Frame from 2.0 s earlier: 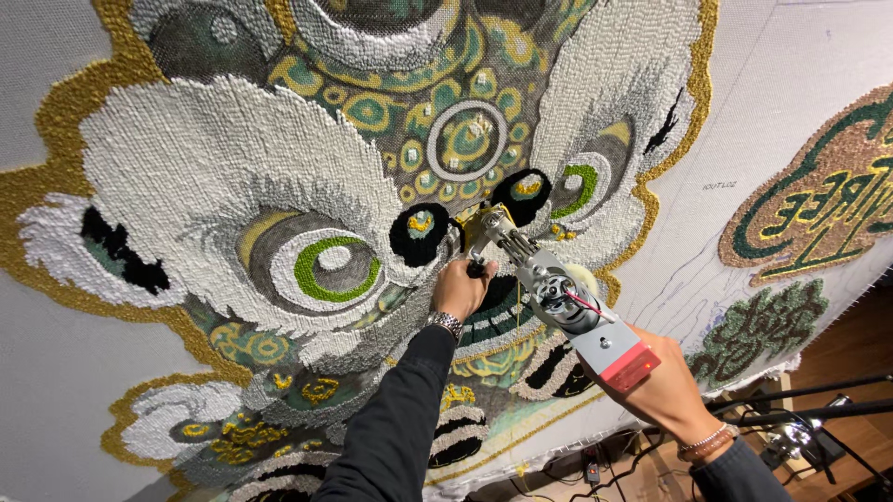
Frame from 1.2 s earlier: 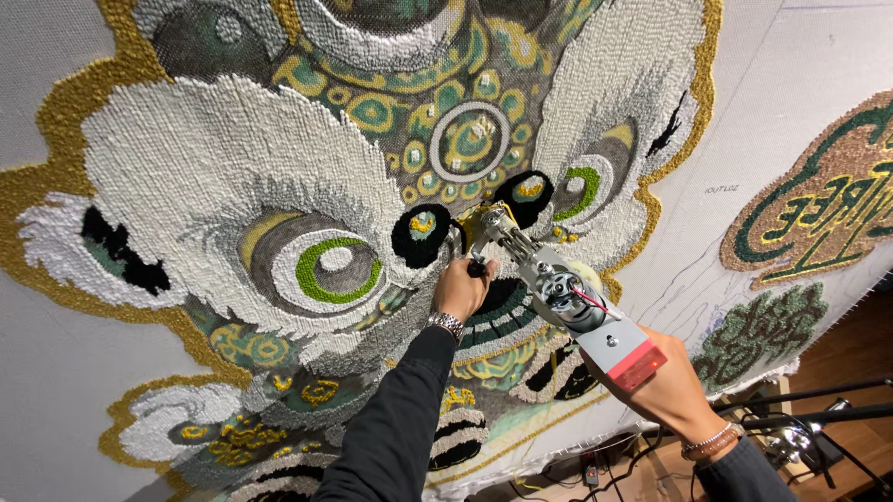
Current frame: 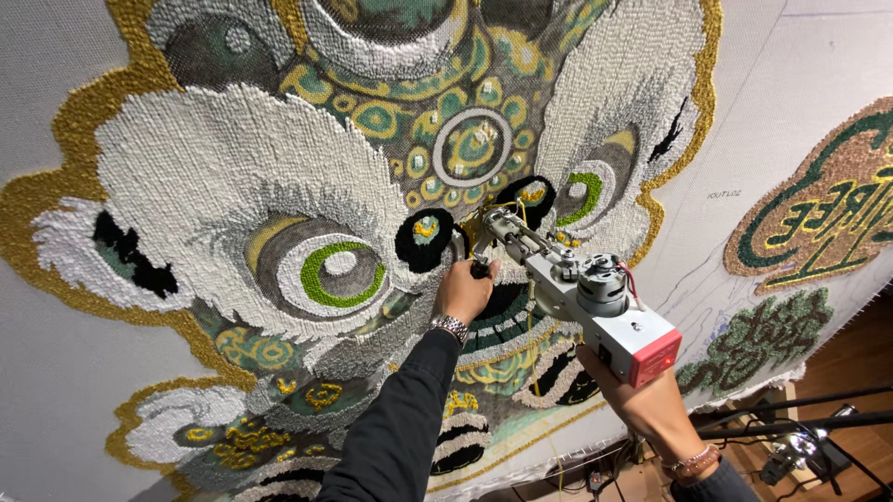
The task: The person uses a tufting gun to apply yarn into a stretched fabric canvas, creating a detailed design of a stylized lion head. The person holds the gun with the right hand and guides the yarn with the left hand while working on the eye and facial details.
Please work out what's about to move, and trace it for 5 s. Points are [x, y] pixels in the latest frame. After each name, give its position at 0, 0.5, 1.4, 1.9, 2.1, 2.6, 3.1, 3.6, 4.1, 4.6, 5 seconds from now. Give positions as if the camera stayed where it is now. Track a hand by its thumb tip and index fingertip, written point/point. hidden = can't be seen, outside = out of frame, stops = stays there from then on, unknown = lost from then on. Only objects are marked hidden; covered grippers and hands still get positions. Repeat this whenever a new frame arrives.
silver and red tufting gun: [578, 293] [584, 289] [642, 293] [675, 308] [681, 316] [655, 331] [641, 334] [630, 328] [617, 319] [562, 315] [573, 322]
left hand: [499, 261]/[486, 279] [501, 257]/[487, 272] [557, 290]/[556, 289] [576, 307]/[572, 307] [574, 307]/[572, 310] [557, 334]/[560, 338] [543, 340]/[548, 341] [535, 340]/[542, 343] [541, 321]/[534, 328] [507, 302]/[493, 311] [480, 293]/[465, 300]
right hand: [585, 353]/[596, 330] [586, 350]/[594, 378] [677, 349]/[655, 357] [722, 372]/[694, 374] [726, 388]/[679, 376] [701, 402]/[660, 396] [682, 396]/[643, 394] [674, 390]/[637, 388] [645, 375]/[619, 377] [568, 381]/[579, 363] [569, 375]/[561, 380]

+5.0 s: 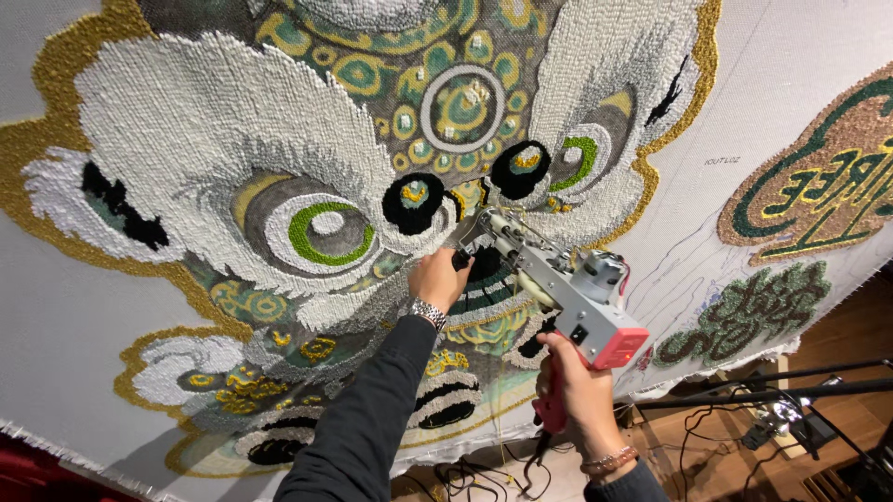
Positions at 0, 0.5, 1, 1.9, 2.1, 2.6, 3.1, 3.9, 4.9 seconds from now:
silver and red tufting gun: [561, 289] [551, 291] [551, 293] [550, 288] [553, 288] [552, 284] [558, 284] [554, 277] [557, 269]
left hand: [472, 258]/[458, 265] [463, 254]/[453, 260] [465, 254]/[455, 256] [463, 256]/[456, 252] [463, 254]/[456, 250] [464, 250]/[458, 249] [469, 247]/[461, 242] [472, 246]/[462, 233] [471, 243]/[461, 233]
right hand: [551, 339]/[544, 344] [538, 347]/[543, 357] [539, 349]/[544, 352] [539, 350]/[542, 354] [540, 351]/[545, 350] [544, 347]/[552, 332] [550, 347]/[563, 325] [581, 340]/[598, 327] [579, 334]/[603, 326]

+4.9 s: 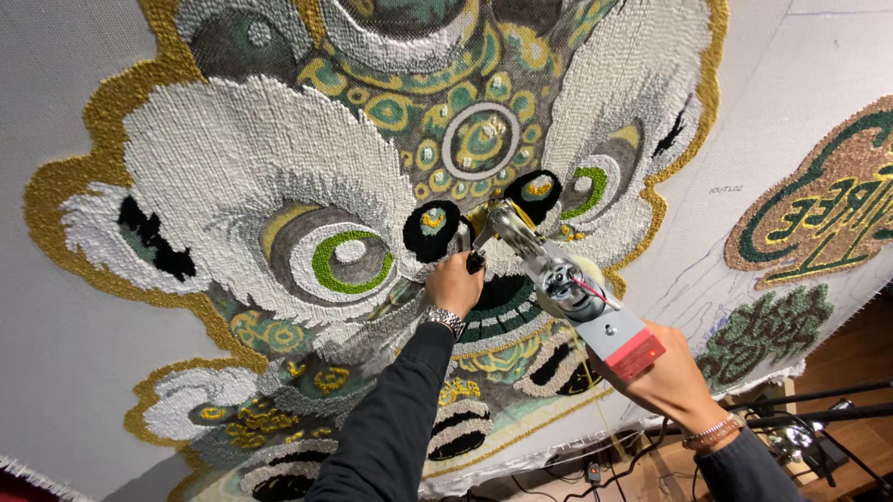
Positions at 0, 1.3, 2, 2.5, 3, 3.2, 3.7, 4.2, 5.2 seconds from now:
silver and red tufting gun: [569, 291] [585, 286] [626, 288] [672, 294] [640, 314] [572, 312] [505, 344] [517, 360] [542, 333]
yellow yarn strand: [586, 370] [586, 370] [586, 370] [586, 370] [586, 370] [586, 370] [586, 370] [586, 370] [514, 420]
left hand: [482, 267]/[471, 257] [488, 263]/[477, 266] [551, 281]/[544, 270] [578, 289]/[575, 287] [544, 316]/[553, 310] [494, 333]/[502, 332] [436, 372]/[443, 372] [445, 379]/[443, 383] [474, 360]/[480, 372]
right hand: [596, 355]/[619, 346] [590, 348]/[591, 348] [659, 348]/[643, 353] [728, 361]/[671, 352] [740, 364]/[658, 358] [716, 274]/[636, 271] [525, 268]/[510, 230] [523, 255]/[499, 224] [515, 473]/[513, 456]

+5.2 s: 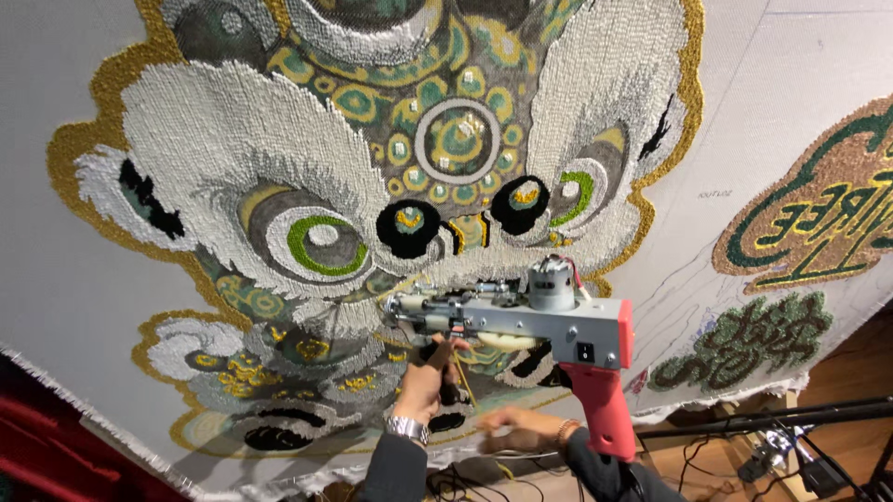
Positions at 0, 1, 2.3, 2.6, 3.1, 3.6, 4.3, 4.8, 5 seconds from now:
silver and red tufting gun: [519, 321] [478, 355] [605, 326] [632, 311] [629, 304] [610, 289] [564, 287] [558, 287] [557, 286]
yellow yarn strand: [470, 397] [657, 159] [452, 354] stops
left hand: [450, 341]/[455, 353] [410, 364]/[405, 369] [504, 339]/[511, 337] [537, 304]/[530, 313] [539, 296]/[530, 310] [527, 283]/[524, 289] [492, 266]/[473, 272] [484, 256]/[467, 273] [485, 254]/[473, 264]
right hand: [482, 452]/[484, 438] [673, 82]/[659, 61] [650, 369]/[640, 375] [658, 358]/[659, 360] [653, 351]/[654, 355] [627, 333]/[630, 342] [545, 342]/[555, 341] [555, 350]/[571, 329] [553, 349]/[566, 327]

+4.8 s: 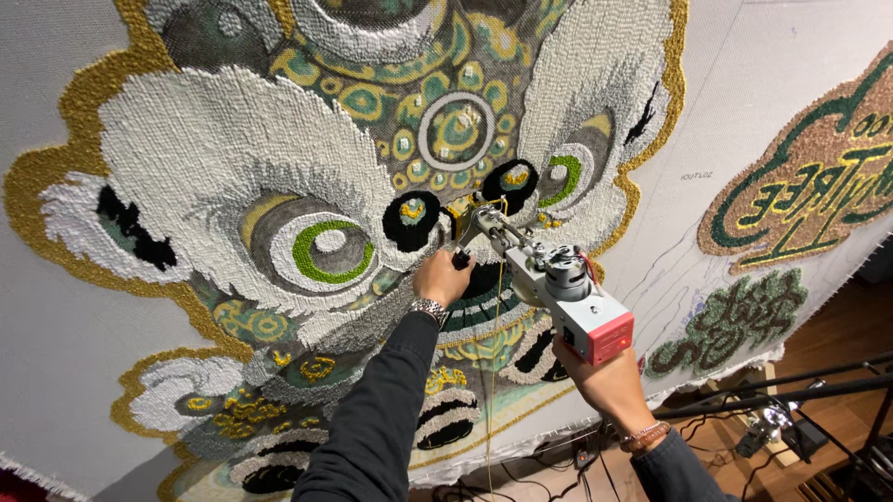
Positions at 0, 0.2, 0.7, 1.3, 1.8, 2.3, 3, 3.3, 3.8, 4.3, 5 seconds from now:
silver and red tufting gun: [553, 282] [552, 281] [545, 279] [551, 275] [550, 273] [559, 278] [561, 270] [562, 272] [580, 276] [638, 284] [656, 295]
left hand: [474, 259]/[459, 277] [476, 257]/[464, 268] [471, 251]/[462, 269] [472, 251]/[461, 260] [467, 252]/[462, 261] [469, 257]/[457, 259] [469, 251]/[460, 258] [469, 249]/[460, 255] [511, 260]/[498, 258] [546, 282]/[547, 285] [477, 237]/[469, 202]
right hand: [560, 343]/[572, 321] [559, 342]/[568, 319] [573, 335]/[587, 327] [577, 336]/[597, 331] [573, 331]/[588, 320] [561, 341]/[572, 325] [560, 335]/[562, 343] [557, 333]/[560, 340] [586, 335]/[581, 337] [676, 352]/[642, 348] [690, 364]/[651, 350]

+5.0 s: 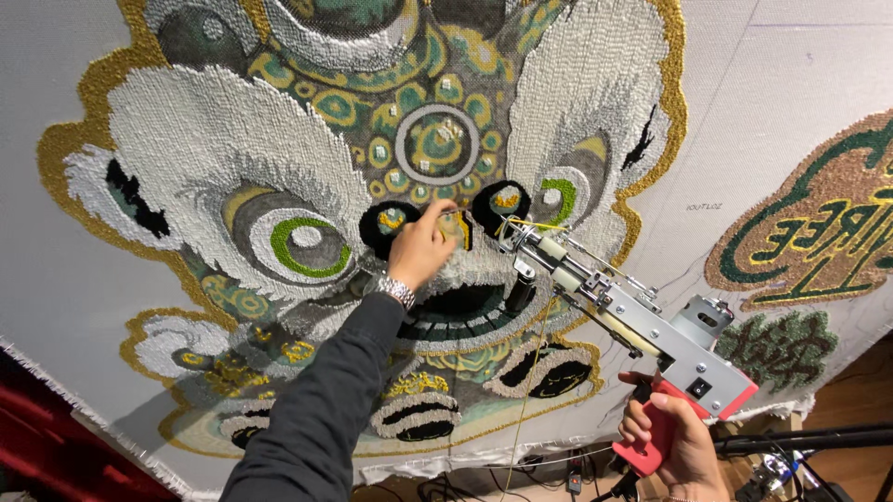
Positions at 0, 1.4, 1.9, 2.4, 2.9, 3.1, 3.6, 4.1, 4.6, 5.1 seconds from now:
silver and red tufting gun: [635, 321] [620, 345] [599, 339] [597, 344] [603, 342] [601, 339] [594, 335] [583, 330] [585, 329] [577, 323]
left hand: [458, 240]/[454, 206] [437, 230]/[453, 197] [452, 256]/[447, 243] [517, 331]/[516, 319] [504, 333]/[507, 336] [499, 334]/[504, 338] [501, 329]/[500, 336] [500, 322]/[495, 326] [501, 325]/[495, 326] [498, 318]/[493, 318]
right hand: [657, 396]/[623, 376] [632, 423]/[604, 404] [613, 414]/[585, 396] [611, 423]/[584, 405] [616, 420]/[587, 402] [613, 418]/[584, 400] [605, 409]/[579, 392] [595, 400]/[570, 386] [600, 403]/[573, 387] [587, 393]/[563, 379]

